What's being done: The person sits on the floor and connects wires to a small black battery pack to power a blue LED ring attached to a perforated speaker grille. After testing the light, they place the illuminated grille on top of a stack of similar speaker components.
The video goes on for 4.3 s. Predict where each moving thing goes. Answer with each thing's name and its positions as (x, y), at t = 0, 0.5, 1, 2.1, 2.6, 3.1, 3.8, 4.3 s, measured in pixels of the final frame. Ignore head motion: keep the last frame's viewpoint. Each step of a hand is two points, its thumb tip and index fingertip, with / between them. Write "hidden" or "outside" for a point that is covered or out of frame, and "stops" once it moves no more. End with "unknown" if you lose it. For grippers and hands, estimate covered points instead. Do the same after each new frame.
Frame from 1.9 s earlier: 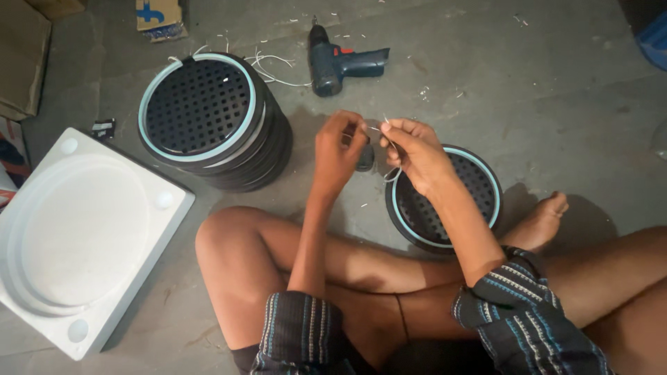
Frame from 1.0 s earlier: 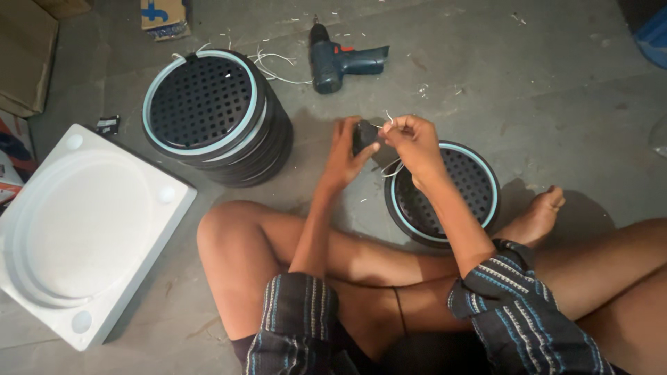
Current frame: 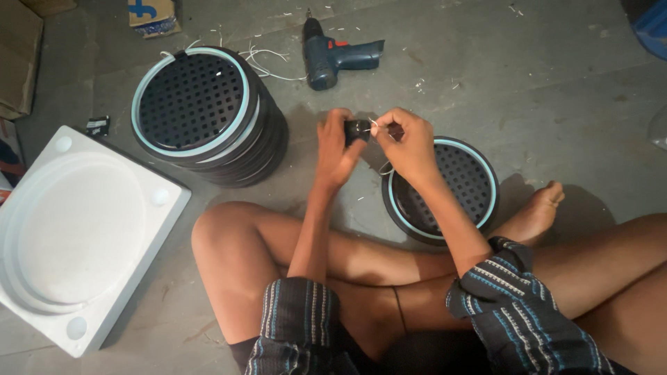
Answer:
small black battery pack: (357, 130) (357, 128) (358, 128) (363, 129) (363, 130) (365, 130) (368, 126) (342, 133)
left hand: (363, 142)/(350, 119) (367, 132)/(350, 119) (370, 131)/(351, 117) (375, 135)/(356, 118) (375, 138)/(357, 118) (376, 139)/(357, 115) (374, 141)/(365, 112) (349, 120)/(341, 118)
right hand: (374, 127)/(377, 126) (374, 125)/(376, 120) (380, 126)/(377, 122) (378, 128)/(379, 125) (378, 128)/(379, 125) (382, 125)/(375, 118) (381, 122)/(385, 116) (460, 84)/(467, 78)

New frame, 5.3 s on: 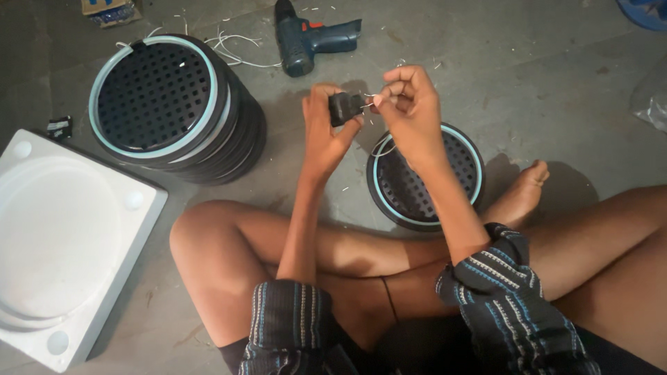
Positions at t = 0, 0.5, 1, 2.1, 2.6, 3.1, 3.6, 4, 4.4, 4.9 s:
small black battery pack: (345, 107) (345, 107) (342, 108) (341, 111) (340, 116) (342, 119) (341, 121) (337, 122) (334, 124) (327, 121)
left hand: (359, 120)/(341, 98) (362, 114)/(340, 94) (360, 114)/(337, 95) (359, 119)/(334, 99) (357, 121)/(330, 105) (356, 125)/(336, 108) (356, 127)/(336, 108) (353, 127)/(329, 106) (349, 133)/(328, 108) (341, 129)/(323, 113)
right hand: (377, 99)/(386, 78) (371, 102)/(383, 84) (369, 104)/(379, 84) (365, 109)/(370, 90) (363, 114)/(363, 98) (363, 119)/(364, 102) (363, 118)/(363, 102) (361, 115)/(363, 102) (365, 120)/(366, 104) (370, 125)/(375, 107)

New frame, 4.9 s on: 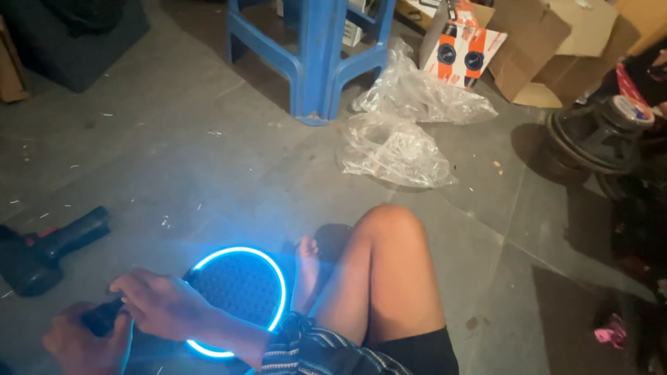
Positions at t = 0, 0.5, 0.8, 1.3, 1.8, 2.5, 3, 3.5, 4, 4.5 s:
small black battery pack: (102, 318) (100, 319) (102, 318) (103, 319) (105, 317) (114, 324) (113, 326) (117, 323) (110, 325) (117, 321)
left hand: (126, 314)/(92, 314) (123, 317)/(98, 316) (125, 318)/(100, 317) (127, 318)/(99, 319) (113, 317)/(98, 310) (106, 330)/(86, 326) (105, 336)/(88, 332) (107, 334)/(91, 330) (107, 330)/(92, 323) (114, 323)/(96, 317)
right hand: (127, 307)/(121, 290) (129, 308)/(122, 289) (130, 310)/(121, 289) (132, 307)/(121, 283) (139, 308)/(120, 282) (122, 317)/(110, 300) (120, 324)/(107, 303) (124, 323)/(109, 304) (126, 317)/(110, 297) (130, 311)/(115, 292)

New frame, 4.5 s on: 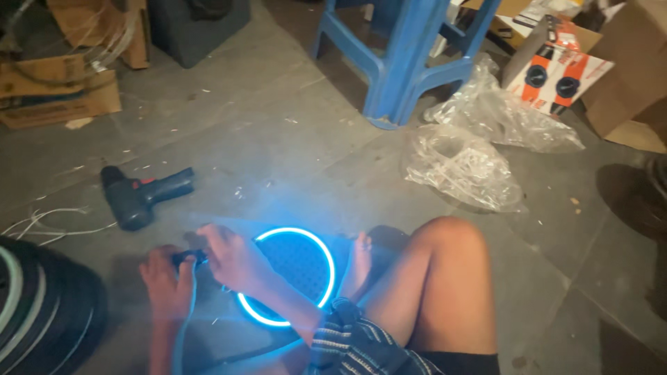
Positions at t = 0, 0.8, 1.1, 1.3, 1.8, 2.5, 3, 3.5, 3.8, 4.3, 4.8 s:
small black battery pack: (188, 260) (181, 262) (184, 264) (184, 261) (194, 262) (179, 297) stops
perforated speaker grille with wired blue LED ring: (286, 276) (286, 276) (286, 276) (286, 276) (286, 276) (284, 285) (249, 243) outside outside outside outside
left hand: (189, 261)/(176, 251) (184, 263)/(179, 256) (186, 264)/(180, 258) (187, 261)/(180, 254) (181, 267)/(174, 260) (169, 308)/(167, 315) (188, 313)/(190, 307) outside outside outside outside
right hand: (208, 251)/(200, 231) (206, 252)/(202, 229) (208, 254)/(204, 231) (209, 252)/(203, 228) (227, 222)/(230, 217) (289, 267)/(307, 237) (276, 222)/(283, 220) (37, 281)/(55, 250) outside outside outside

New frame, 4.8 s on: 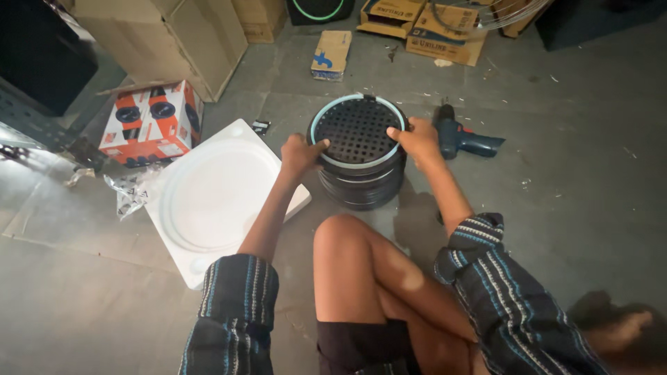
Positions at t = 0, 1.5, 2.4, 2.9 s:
left hand: (327, 140)/(311, 149) (308, 128)/(303, 129) (304, 129)/(294, 129) (287, 228)/(283, 225)
right hand: (390, 130)/(400, 127) (400, 131)/(405, 133) (397, 133)/(402, 124) (439, 211)/(455, 192)

